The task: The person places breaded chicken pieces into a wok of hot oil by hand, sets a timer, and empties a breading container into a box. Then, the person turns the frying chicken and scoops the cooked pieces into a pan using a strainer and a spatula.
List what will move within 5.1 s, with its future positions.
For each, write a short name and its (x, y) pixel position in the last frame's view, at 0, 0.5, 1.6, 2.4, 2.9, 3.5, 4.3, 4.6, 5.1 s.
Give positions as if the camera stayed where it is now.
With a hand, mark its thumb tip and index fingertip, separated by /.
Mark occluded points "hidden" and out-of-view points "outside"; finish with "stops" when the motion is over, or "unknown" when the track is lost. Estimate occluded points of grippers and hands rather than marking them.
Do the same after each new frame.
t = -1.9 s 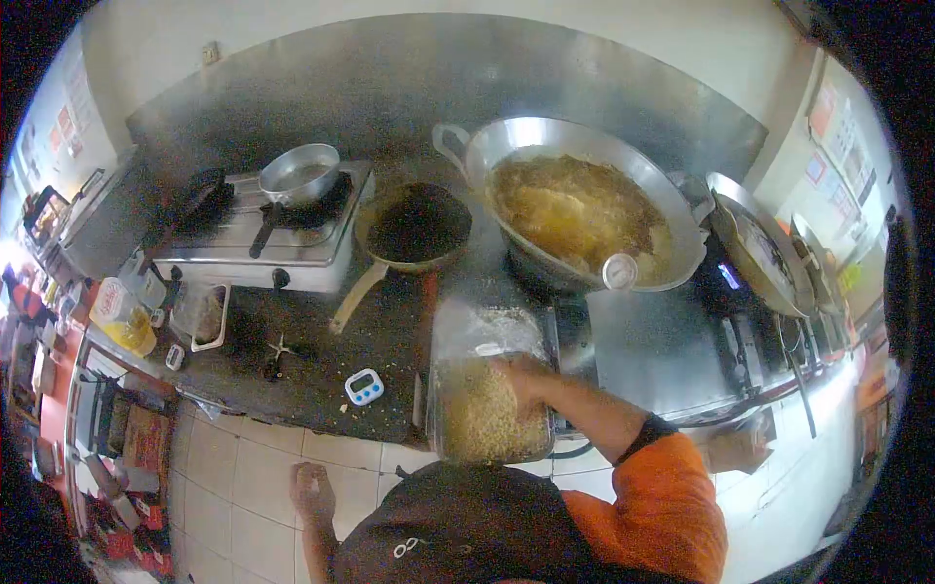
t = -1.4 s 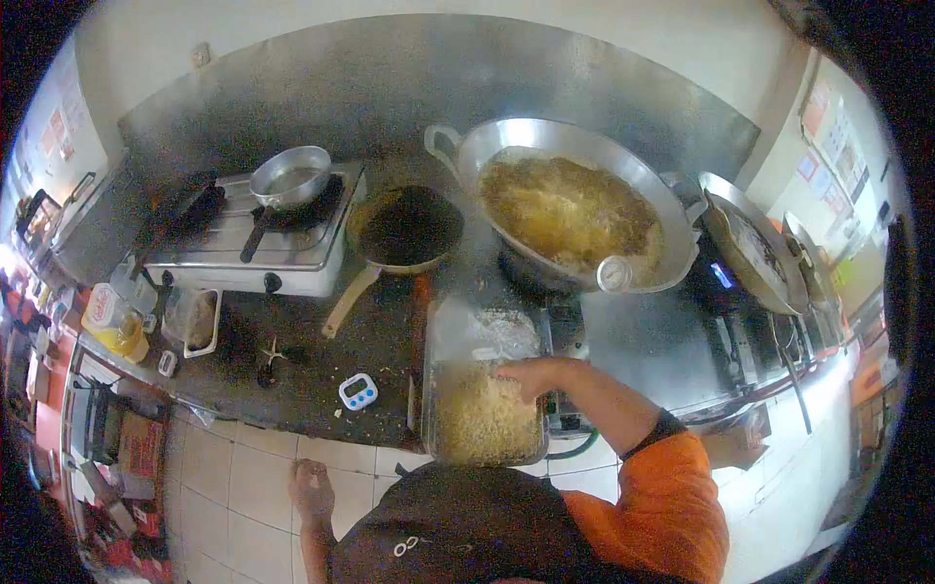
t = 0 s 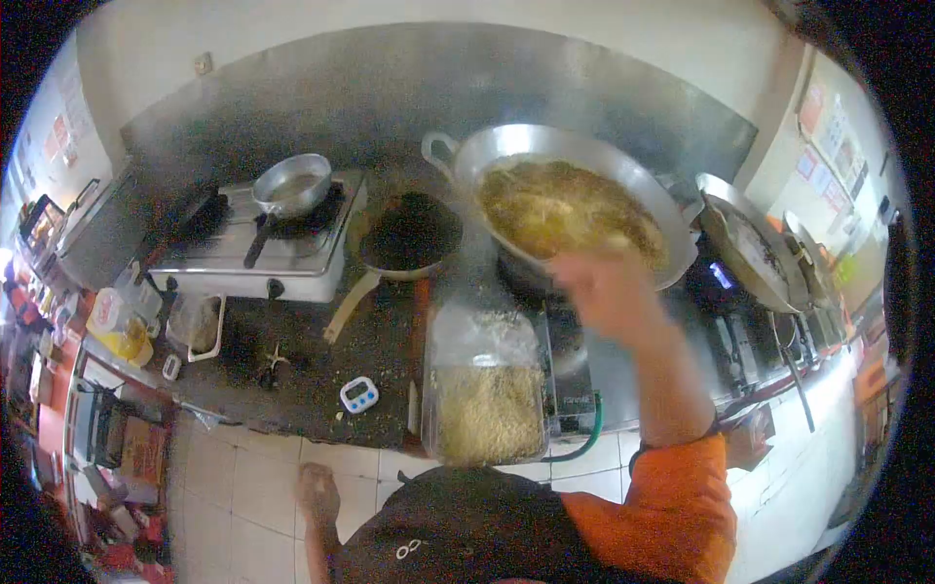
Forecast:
breaded chicken piece: hidden (468, 428) (560, 198) hidden hidden hidden hidden hidden hidden
breaded chicken piece: hidden hidden hidden hidden (491, 418) (496, 426) (514, 372) (537, 241) (545, 178)
left hand: (324, 473)/(324, 473) (325, 470)/(322, 472) (329, 468)/(327, 471) (327, 484)/(326, 485) (318, 473)/(317, 474) (327, 463)/(324, 465) (326, 472)/(326, 472) (318, 479)/(317, 481) (302, 499)/(301, 498)
right hand: (567, 282)/(562, 271) (457, 437)/(453, 409) (574, 186)/(588, 162) (535, 229)/(533, 230) (508, 432)/(500, 404) (517, 445)/(500, 420) (523, 365)/(503, 343) (565, 233)/(555, 204) (556, 152)/(553, 147)

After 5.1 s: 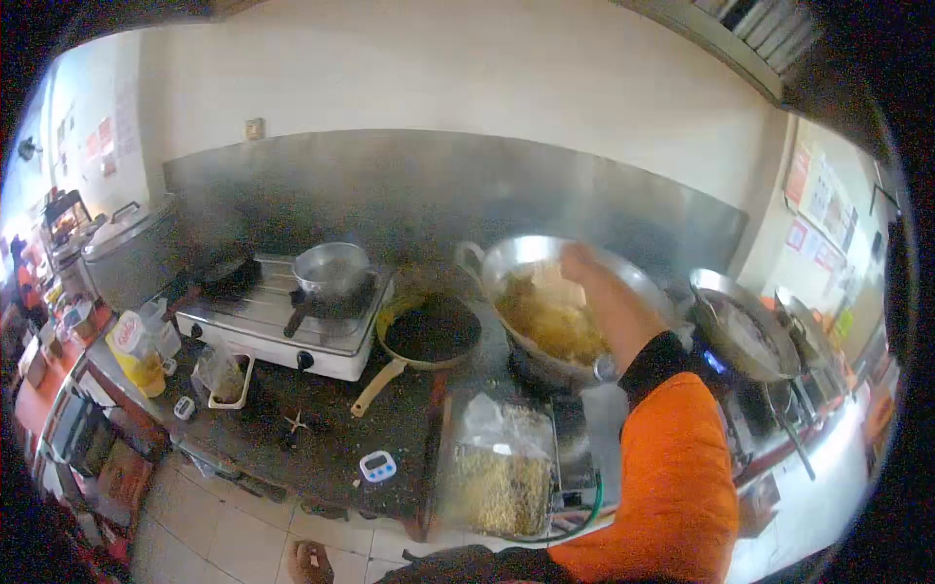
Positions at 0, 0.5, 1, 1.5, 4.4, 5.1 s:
left hand: (316, 549)/(316, 548) (357, 526)/(354, 521) (370, 495)/(370, 475) (369, 500)/(370, 477) (396, 491)/(384, 470) (347, 531)/(325, 510)
right hand: (567, 263)/(565, 258) (507, 425)/(503, 425) (441, 500)/(434, 487) (473, 504)/(469, 489) (555, 513)/(553, 505) (569, 500)/(564, 505)

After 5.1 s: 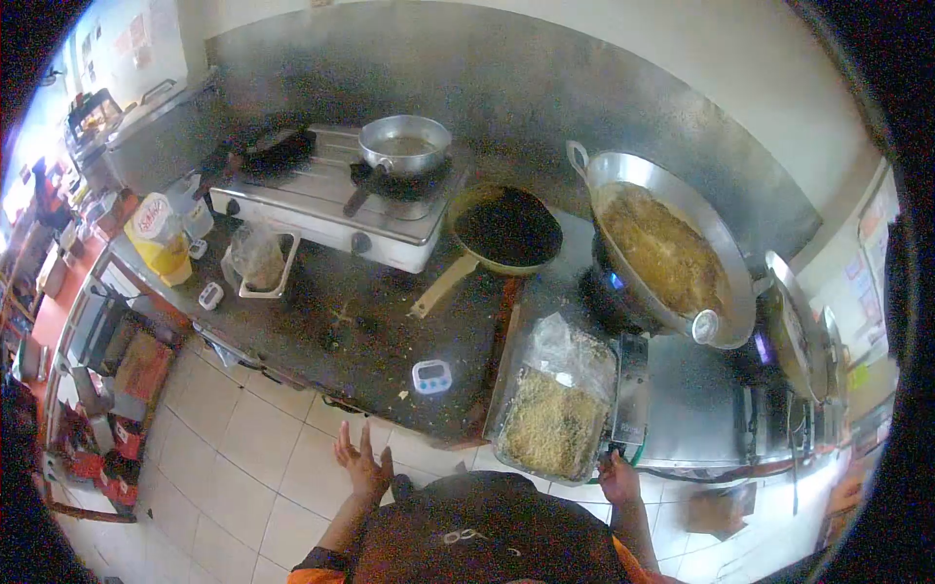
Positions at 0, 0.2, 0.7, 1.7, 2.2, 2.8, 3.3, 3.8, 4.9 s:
left hand: (386, 450)/(365, 426) (387, 446)/(374, 419) (383, 443)/(374, 413) (379, 444)/(373, 412) (380, 444)/(374, 413) (382, 444)/(375, 414) (384, 445)/(375, 413) (385, 445)/(376, 414) (514, 424)/(503, 400)

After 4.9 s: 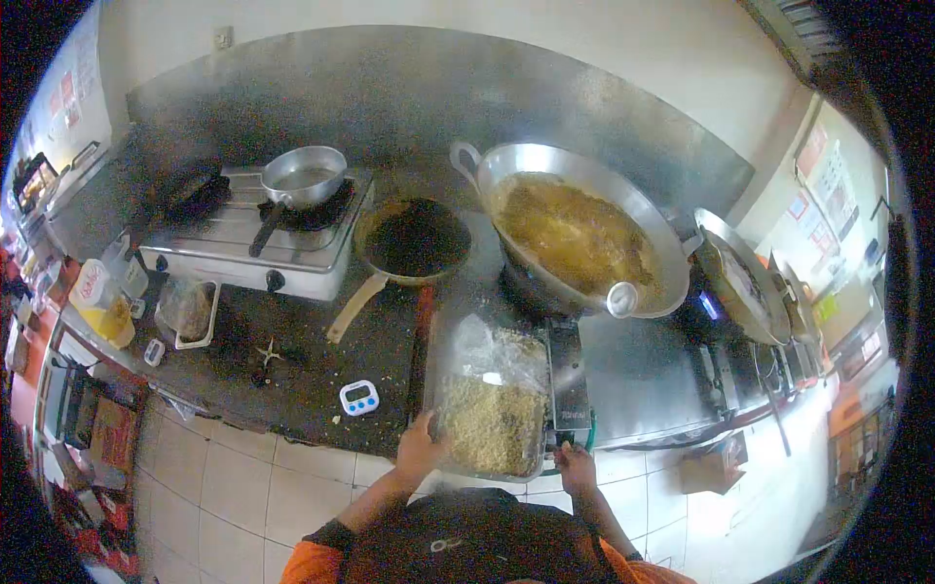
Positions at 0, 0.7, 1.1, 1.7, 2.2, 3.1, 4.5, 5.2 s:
metal breading tray with plastic liner: (492, 401) (462, 450) (531, 548) outside (724, 552) (772, 487) (772, 455) (743, 466)
left hand: (446, 432)/(430, 410) (407, 497)/(408, 484) (477, 562)/(479, 553) (679, 572)/(684, 563) (735, 523)/(736, 520) (779, 471)/(778, 468) (781, 457)/(778, 448) (746, 467)/(743, 468)
right hand: (565, 447)/(560, 452) (548, 497)/(569, 476) (592, 556)/(630, 528) outside (750, 580)/(749, 577) (792, 493)/(794, 488) (786, 443)/(782, 448) (760, 454)/(755, 459)

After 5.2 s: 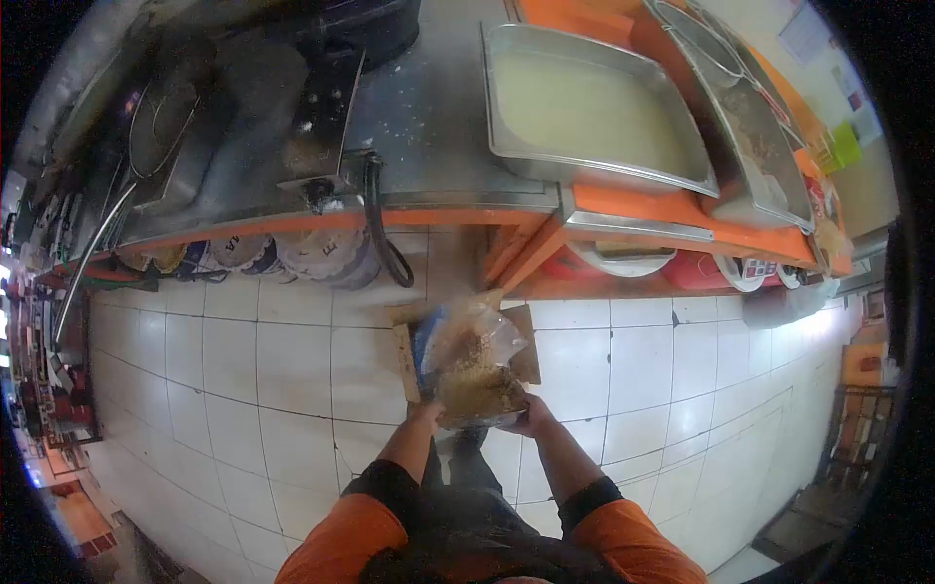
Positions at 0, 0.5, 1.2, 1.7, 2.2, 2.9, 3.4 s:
metal breading tray with plastic liner: (479, 397) (486, 351) (484, 331) stops
left hand: (443, 401)/(441, 401) (384, 421)/(380, 416) (323, 524)/(324, 518) (223, 472)/(220, 468) (139, 362)/(137, 352) (73, 278)/(79, 263) (70, 279)/(76, 257)
right hand: (519, 394)/(503, 398) (523, 319)/(506, 322) (517, 387)/(526, 378) (313, 266)/(333, 269) (320, 188)/(320, 198) (325, 188)/(309, 197) (346, 198)/(321, 213)

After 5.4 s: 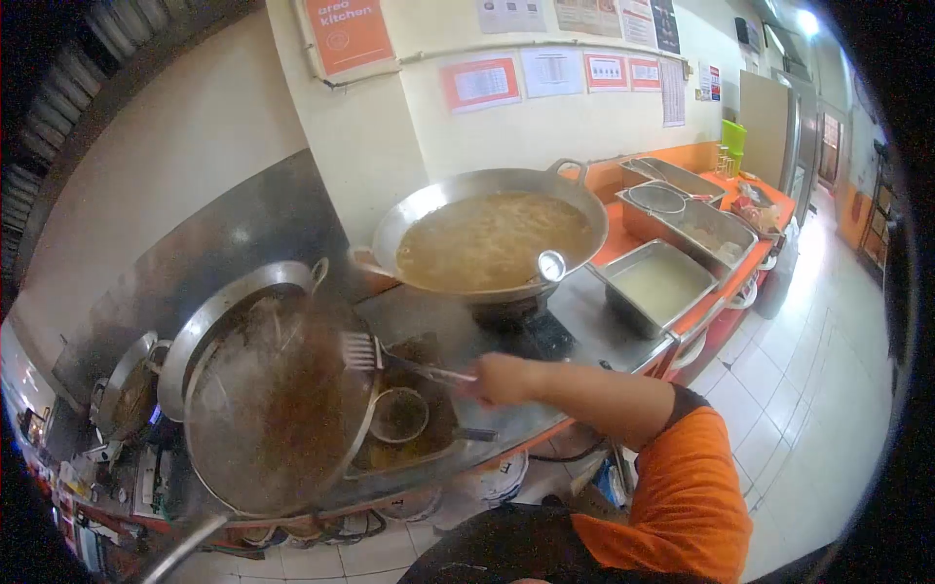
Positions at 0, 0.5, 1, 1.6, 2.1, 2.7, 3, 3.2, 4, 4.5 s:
large long-handled mesh strainer: (280, 401) (358, 180) (406, 229) (430, 240) (462, 225) (464, 225) (470, 225) (463, 230) (464, 231) (450, 237)
slotted spatula: (361, 352) (487, 161) (508, 182) (528, 205) (555, 181) (532, 200) (517, 200) (520, 194) (559, 230) (569, 219)
right hand: (477, 389)/(462, 381) (582, 197)/(579, 197) (595, 183)/(586, 180) (543, 173)/(532, 163) (585, 176)/(585, 174) (547, 189)/(542, 183) (553, 190)/(552, 193) (559, 180)/(556, 179) (622, 216)/(629, 220) (597, 205)/(604, 208)

